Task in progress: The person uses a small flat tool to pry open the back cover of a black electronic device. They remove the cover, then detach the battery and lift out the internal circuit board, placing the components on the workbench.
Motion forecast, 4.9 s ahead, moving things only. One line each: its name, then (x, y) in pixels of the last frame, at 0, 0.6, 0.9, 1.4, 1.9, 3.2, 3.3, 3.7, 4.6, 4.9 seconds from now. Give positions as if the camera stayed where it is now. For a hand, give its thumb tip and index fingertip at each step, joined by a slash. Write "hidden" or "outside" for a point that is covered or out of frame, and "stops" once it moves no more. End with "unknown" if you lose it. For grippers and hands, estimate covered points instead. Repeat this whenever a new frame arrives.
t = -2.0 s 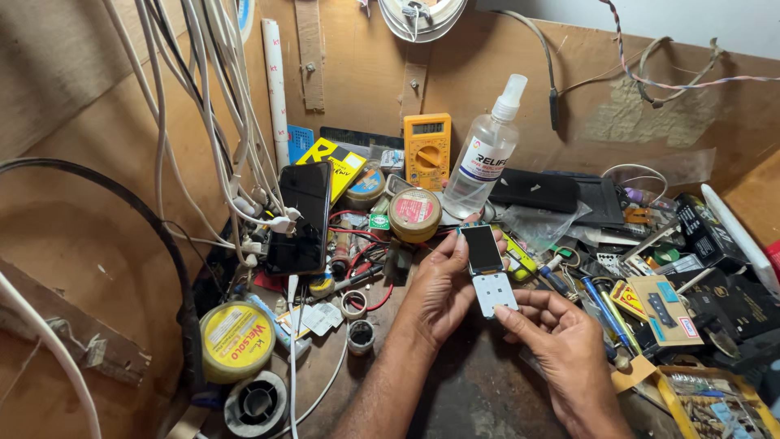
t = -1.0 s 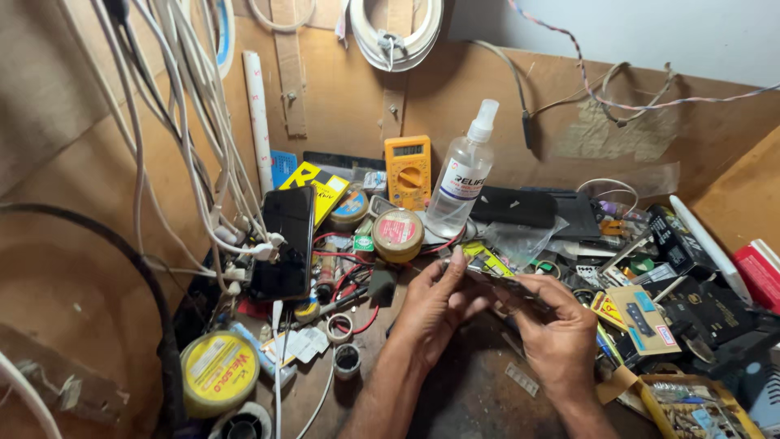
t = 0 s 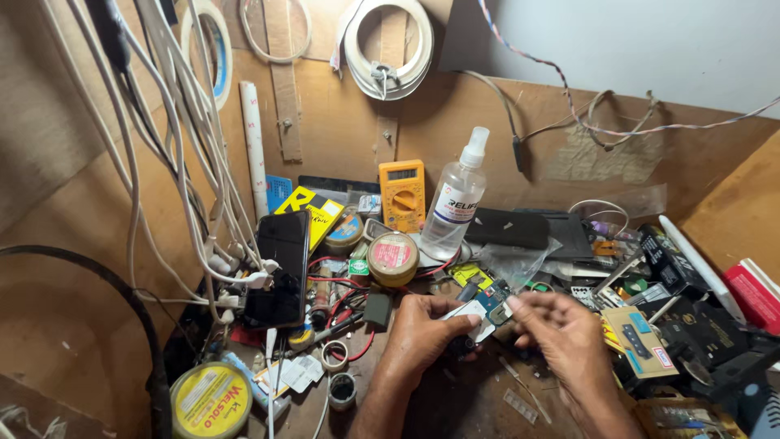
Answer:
right hand: (518, 306)/(519, 302) (517, 300)/(518, 294) (515, 300)/(517, 294) (515, 299)/(518, 296) (518, 296)/(518, 293) (512, 292)/(516, 292) stops

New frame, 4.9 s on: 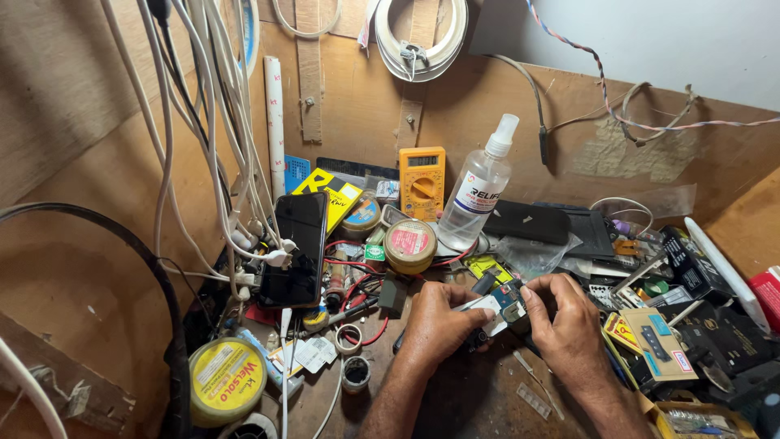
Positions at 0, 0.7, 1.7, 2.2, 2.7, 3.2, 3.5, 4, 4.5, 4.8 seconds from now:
phone circuit board with screen: (492, 312) (496, 309) (495, 308) (495, 308) (489, 302) (488, 296) (483, 294) (485, 273) (476, 274) (476, 272)
left hand: (490, 316)/(485, 307) (489, 314)/(485, 307) (490, 311)/(489, 305) (487, 305)/(489, 303) (484, 300)/(485, 297) (484, 294)/(483, 285) (480, 285)/(469, 268) (463, 268)/(470, 266) (459, 266)/(478, 262) (462, 266)/(478, 260)
right hand: (526, 291)/(533, 290) (539, 286)/(543, 282) (536, 284)/(532, 284) (534, 284)/(529, 282) (534, 283)/(524, 278) (541, 289)/(532, 277) (533, 298)/(528, 273) (523, 304)/(516, 278) (503, 311)/(500, 283) (502, 312)/(498, 284)

